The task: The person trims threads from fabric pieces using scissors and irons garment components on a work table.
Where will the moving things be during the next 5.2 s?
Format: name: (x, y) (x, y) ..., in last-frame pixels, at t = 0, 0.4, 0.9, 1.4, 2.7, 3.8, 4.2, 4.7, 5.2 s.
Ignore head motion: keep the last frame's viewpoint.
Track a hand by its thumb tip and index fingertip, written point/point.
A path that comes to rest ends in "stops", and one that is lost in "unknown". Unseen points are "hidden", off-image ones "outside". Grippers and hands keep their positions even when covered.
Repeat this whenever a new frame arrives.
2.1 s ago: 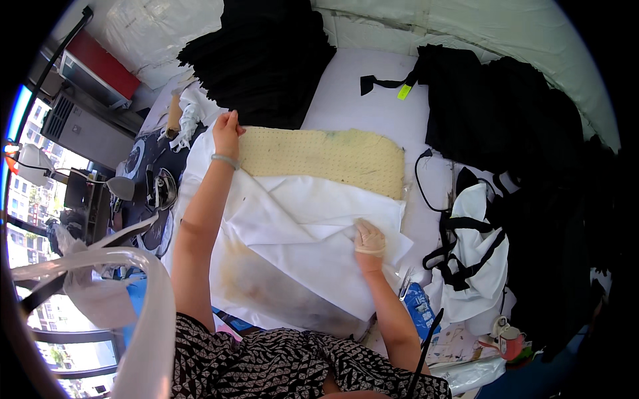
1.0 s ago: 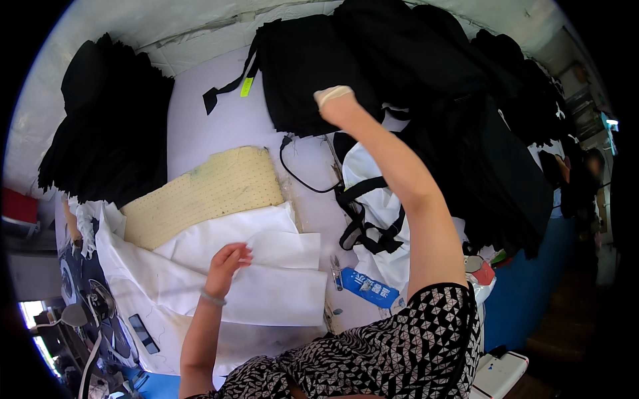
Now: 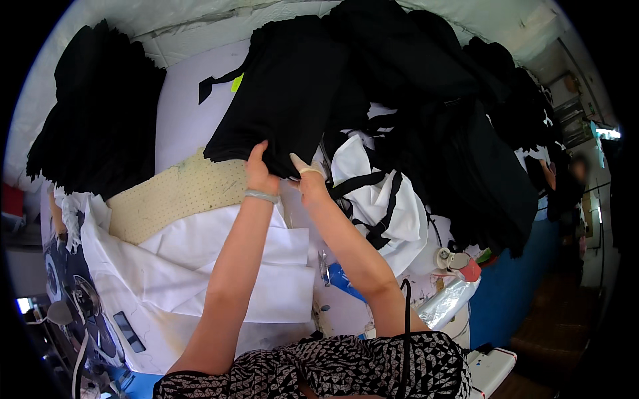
black fabric piece: (285, 100) (196, 186) (193, 243) (198, 238) (233, 291) (240, 301) (240, 294) stops
small metal thread snips: (323, 268) (323, 268) (323, 268) (323, 268) (323, 268) (323, 268) (323, 268) (315, 247) (280, 316)
left hand: (259, 138)/(264, 132) (119, 222)/(126, 204) (179, 288)/(157, 282) (157, 286)/(146, 280) (316, 350)/(318, 333) (283, 339)/(274, 342) (279, 347)/(276, 351) (267, 332)/(268, 335) (267, 325)/(268, 327)
right hand: (293, 151)/(294, 155) (269, 208)/(267, 209) (250, 214)/(237, 196) (255, 232)/(244, 221) (284, 293)/(277, 295) (241, 203)/(232, 194) (283, 198)/(279, 190) (321, 241)/(320, 216) (287, 309)/(276, 299)

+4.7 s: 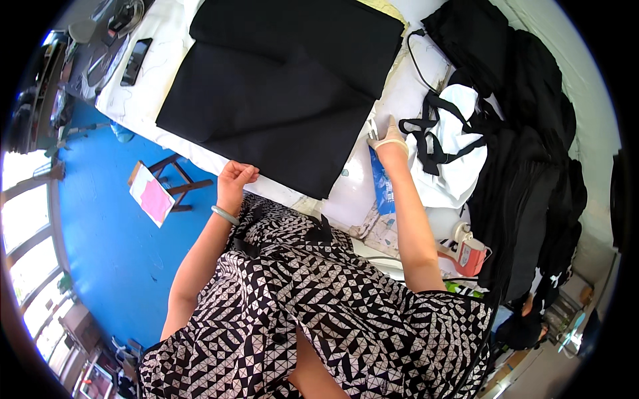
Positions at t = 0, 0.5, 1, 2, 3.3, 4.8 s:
small metal thread snips: (373, 130) (293, 150) (273, 154) (278, 148) (282, 146) (268, 159)
left hand: (251, 167)/(248, 171) (258, 160)/(256, 163) (262, 162)/(261, 167) (255, 155)/(257, 151) (262, 148)/(256, 145) (242, 165)/(235, 164)
right hand: (373, 136)/(390, 118) (299, 155)/(296, 139) (281, 156)/(280, 148) (283, 157)/(285, 141) (286, 156)/(288, 140) (281, 163)/(277, 154)

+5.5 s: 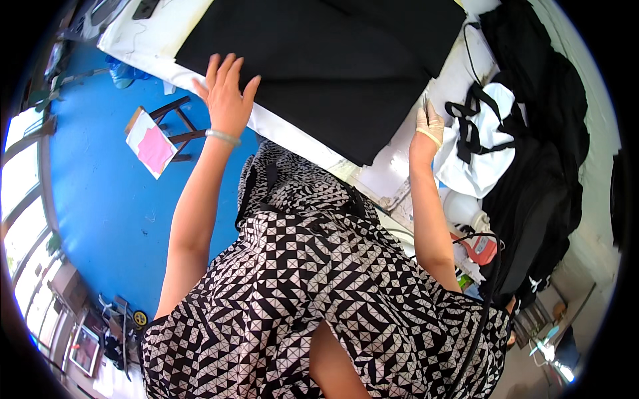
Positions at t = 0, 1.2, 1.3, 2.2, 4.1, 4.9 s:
black fabric piece: (324, 60) (306, 27) (309, 26) (312, 14) outside outside
small metal thread snips: (424, 104) (419, 138) (419, 138) hidden hidden hidden
left hand: (257, 80)/(238, 60) (216, 90)/(222, 89) (235, 89)/(222, 88) (218, 77)/(229, 67) unknown
right hand: (416, 110)/(423, 102) (433, 13)/(433, 0) (432, 23)/(429, 12) (396, 136)/(383, 129) (276, 67)/(266, 36) (207, 45)/(202, 33)

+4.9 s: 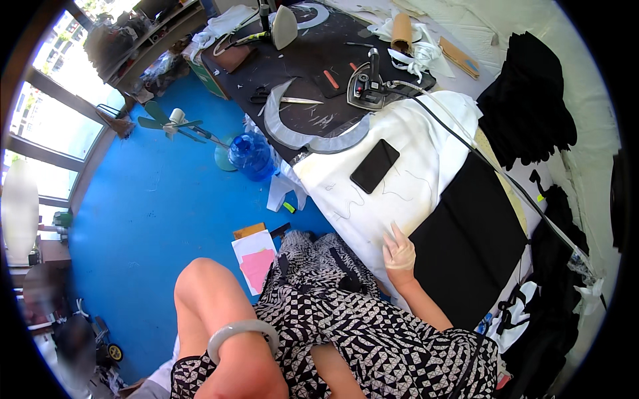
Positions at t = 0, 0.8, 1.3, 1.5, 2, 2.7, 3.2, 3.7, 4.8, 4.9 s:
left hand: outside (97, 309)/(70, 313) unknown
right hand: (386, 248)/(385, 237) (259, 194)/(252, 184) (141, 191)/(140, 190) (131, 188)/(132, 188) (118, 141)/(120, 141) (149, 77)/(155, 73) (210, 23)/(220, 21) (278, 29)/(277, 42) (287, 30)/(283, 40) (285, 29)/(281, 39)

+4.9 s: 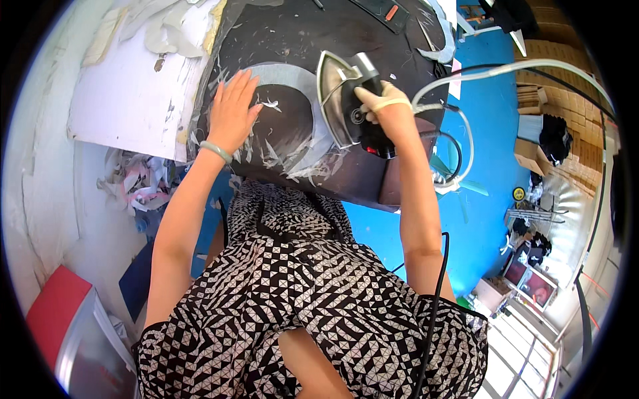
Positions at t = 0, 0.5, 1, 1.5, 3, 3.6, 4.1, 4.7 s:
steam iron with yellow-taped hose: (352, 103) (328, 109) (335, 159) (346, 147) (325, 96) (352, 170) (348, 183) (374, 233)
left hand: (257, 105)/(255, 77) (270, 102)/(267, 70) (272, 103)/(269, 72) unknown
right hand: (358, 90)/(363, 96) (335, 96)/(347, 97) (344, 151)/(352, 162) (354, 135)/(362, 143) (316, 86)/(337, 77) (360, 164)/(361, 168) (356, 178)/(365, 191) (380, 227)/(391, 228)

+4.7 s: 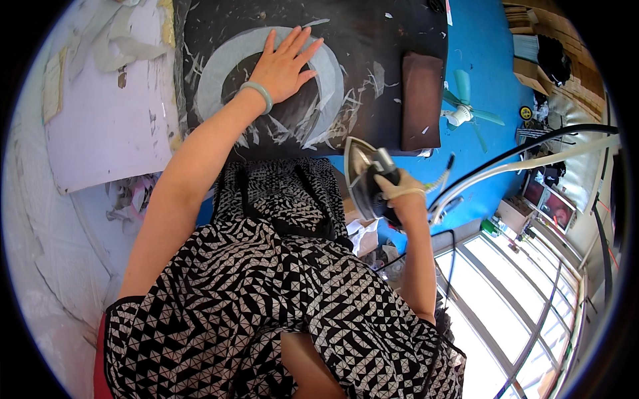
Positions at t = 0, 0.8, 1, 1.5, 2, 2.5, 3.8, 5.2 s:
steam iron with yellow-taped hose: (370, 183) (243, 79) (222, 92) (228, 51) (279, 37) (375, 42) (294, 120) (399, 10)
curved grey fabric strip: (260, 40) (260, 40) (260, 40) (260, 40) (260, 40) (260, 40) (260, 40) (286, 55)
left hand: (310, 68)/(317, 42) (198, 157)/(164, 155) (225, 149)/(179, 144) (264, 128)/(216, 107) (262, 130)/(216, 106) (238, 127)/(207, 110) (269, 26)/outside (276, 75)/(282, 57)
right hand: (376, 175)/(389, 174) (256, 91)/(265, 65) (232, 97)/(228, 75) (230, 56)/(245, 33) (269, 33)/(293, 16) (374, 22)/(398, 32) (298, 133)/(319, 117) (403, 40)/(407, 30)

